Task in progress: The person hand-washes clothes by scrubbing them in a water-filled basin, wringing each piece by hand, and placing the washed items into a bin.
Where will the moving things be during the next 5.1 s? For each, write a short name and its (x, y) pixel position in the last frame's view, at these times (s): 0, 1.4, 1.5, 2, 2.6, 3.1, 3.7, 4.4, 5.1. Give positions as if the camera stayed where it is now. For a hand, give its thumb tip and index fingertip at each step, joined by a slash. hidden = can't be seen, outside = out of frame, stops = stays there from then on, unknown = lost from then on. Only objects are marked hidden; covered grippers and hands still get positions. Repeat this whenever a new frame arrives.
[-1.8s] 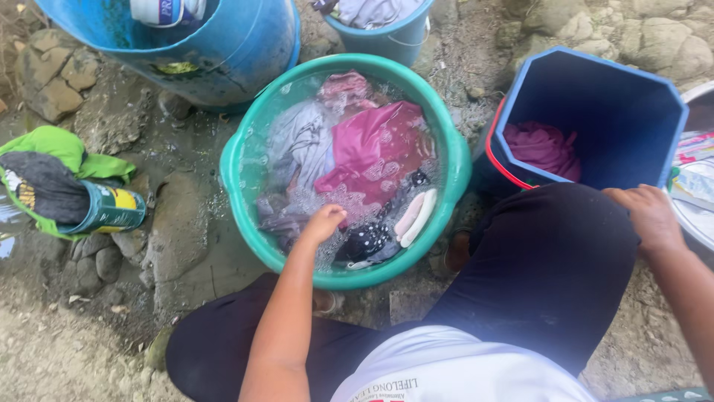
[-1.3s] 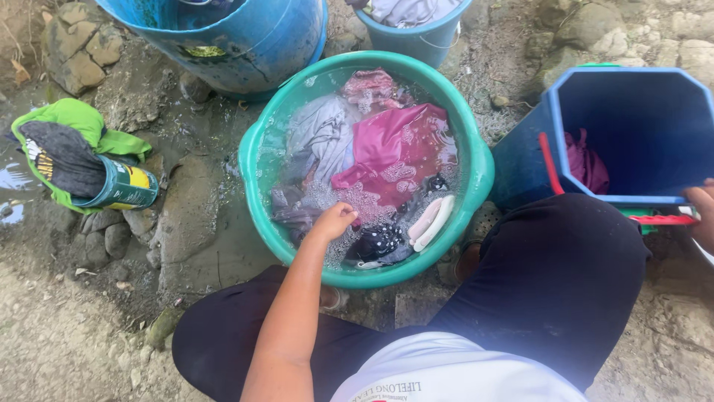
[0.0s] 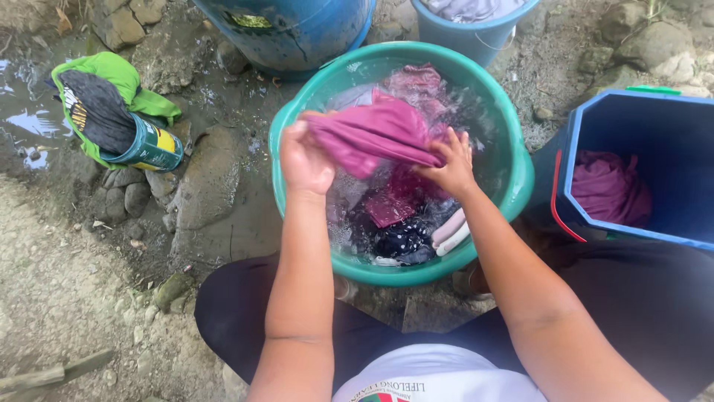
magenta garment: (377, 145) (370, 176) (366, 175) (345, 153) (398, 172) (369, 159) (362, 172) (367, 162) (348, 170)
left hand: (314, 123)/(326, 117) (392, 226)/(384, 202) (394, 213)/(382, 204) (274, 125)/(307, 114) (386, 150)/(390, 154) (400, 198)/(390, 172) (428, 213)/(400, 202) (334, 117)/(332, 107) (395, 161)/(401, 159)
right hand: (413, 171)/(429, 128) (432, 219)/(422, 191) (420, 224)/(423, 193) (396, 176)/(396, 137) (370, 165)/(385, 169) (428, 194)/(440, 161) (409, 184)/(417, 178) (417, 150)/(410, 150) (409, 178)/(414, 156)

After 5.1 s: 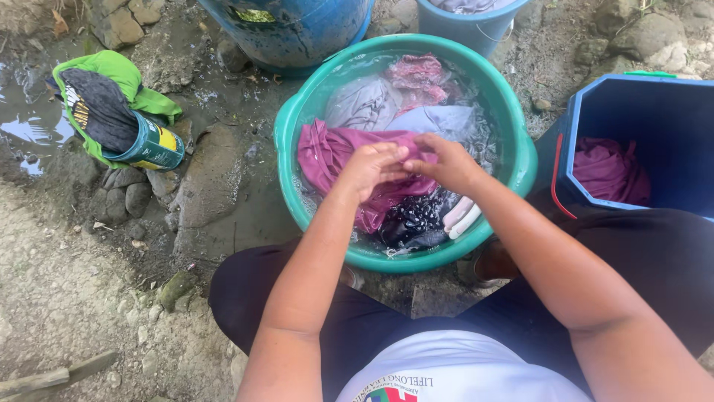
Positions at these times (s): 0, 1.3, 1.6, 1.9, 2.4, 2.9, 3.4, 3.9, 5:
magenta garment: (351, 165) (393, 159) (388, 167) (387, 169) (375, 121) (375, 173) (329, 104) (386, 177) (395, 175)
left hand: (401, 148)/(406, 147) (406, 213)/(396, 172) (398, 220)/(391, 192) (394, 207)/(392, 199) (319, 30)/(345, 39) (372, 112)/(379, 115) (303, 114)/(297, 115) (389, 187)/(381, 184) (390, 152)/(385, 150)
right hand: (414, 164)/(418, 144) (423, 212)/(423, 177) (428, 210)/(415, 193) (435, 192)/(424, 187) (425, 79)/(408, 54) (397, 144)/(388, 120) (488, 81)/(479, 91) (412, 199)/(405, 165) (355, 173)/(352, 155)

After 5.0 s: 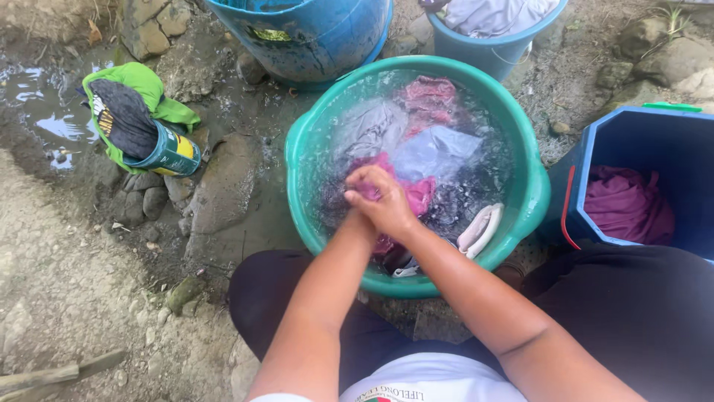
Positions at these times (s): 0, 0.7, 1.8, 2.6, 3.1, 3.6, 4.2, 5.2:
magenta garment: (399, 195) (365, 160) (390, 202) (401, 208) (398, 215) (384, 162) (371, 182) (399, 175)
left hand: (397, 171)/(392, 168) (369, 169)/(369, 167) (426, 190)/(414, 181) (402, 228)/(395, 229) (398, 231)/(390, 232) (383, 174)/(384, 173) (367, 153)/(376, 149) (364, 149)/(376, 152)
right hand: (358, 194)/(355, 177) (442, 109)/(450, 107) (417, 150)/(420, 158) (439, 220)/(427, 200) (434, 216)/(431, 207) (459, 156)/(453, 150) (415, 194)/(415, 159) (461, 147)/(476, 135)

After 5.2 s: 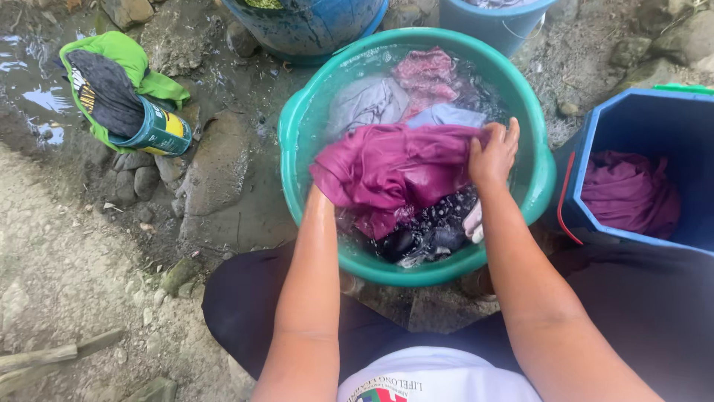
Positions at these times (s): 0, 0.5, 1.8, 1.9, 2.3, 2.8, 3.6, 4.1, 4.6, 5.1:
magenta garment: (396, 170) (402, 198) (391, 173) (396, 168) (402, 173) (403, 183) (414, 182) (422, 160) (429, 180) (421, 192)
left hand: (361, 141)/(373, 144) (394, 230)/(383, 233) (410, 166)/(420, 171) (402, 166)/(412, 171) (378, 137)/(394, 137) (413, 147)/(435, 144) (353, 122)/(394, 126) (344, 119)/(383, 110) (396, 223)/(392, 188) (365, 149)/(367, 145)
right hand: (461, 143)/(477, 131) (432, 219)/(426, 195) (401, 156)/(406, 156) (381, 178)/(385, 168) (388, 197)/(406, 161) (420, 135)/(404, 122) (467, 129)/(467, 117) (469, 137)/(462, 126) (529, 44)/(521, 30) (464, 181)/(464, 167)

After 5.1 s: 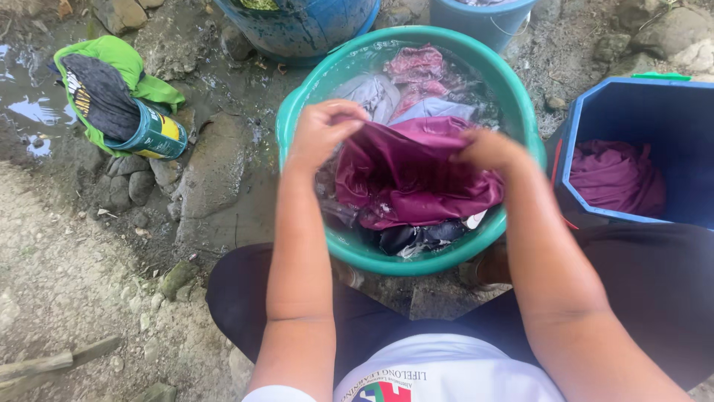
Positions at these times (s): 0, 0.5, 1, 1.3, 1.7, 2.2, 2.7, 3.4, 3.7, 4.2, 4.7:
magenta garment: (415, 173) (426, 144) (422, 148) (425, 150) (418, 151) (430, 136) (425, 130) (432, 130) (418, 131) (431, 74) (410, 161)
left hand: (359, 128)/(361, 125) (376, 149)/(379, 126) (368, 208)/(373, 166) (384, 215)/(380, 186) (349, 121)/(357, 126) (430, 140)/(448, 129) (328, 111)/(341, 109) (395, 143)/(401, 126) (363, 95)/(362, 85) (248, 4)/outside (403, 185)/(382, 151)
right hand: (457, 163)/(456, 150) (401, 187)/(399, 158) (429, 227)/(413, 190) (429, 221)/(421, 202) (479, 125)/(470, 120) (421, 163)/(411, 161) (539, 87)/(538, 79) (409, 154)/(407, 153) (460, 128)/(456, 114) (575, 50)/(568, 15) (428, 201)/(429, 149)

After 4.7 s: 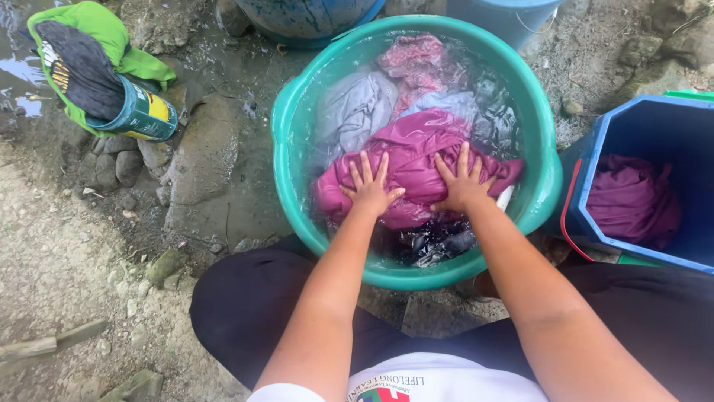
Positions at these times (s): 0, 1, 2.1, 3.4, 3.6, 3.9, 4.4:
magenta garment: (415, 168) (412, 180) (414, 175) (408, 172) (457, 115) (415, 150) (393, 151)
left hand: (405, 193)/(385, 155) (359, 127)/(368, 132) (369, 134)/(353, 132) (413, 245)/(378, 171) (418, 190)/(391, 168) (370, 139)/(381, 127) (345, 136)/(364, 129)
right hand: (431, 213)/(436, 155) (399, 176)/(397, 142) (444, 143)/(464, 128) (410, 104)/(404, 77) (521, 54)/(492, 52) (464, 136)/(464, 138) (441, 140)/(413, 133)

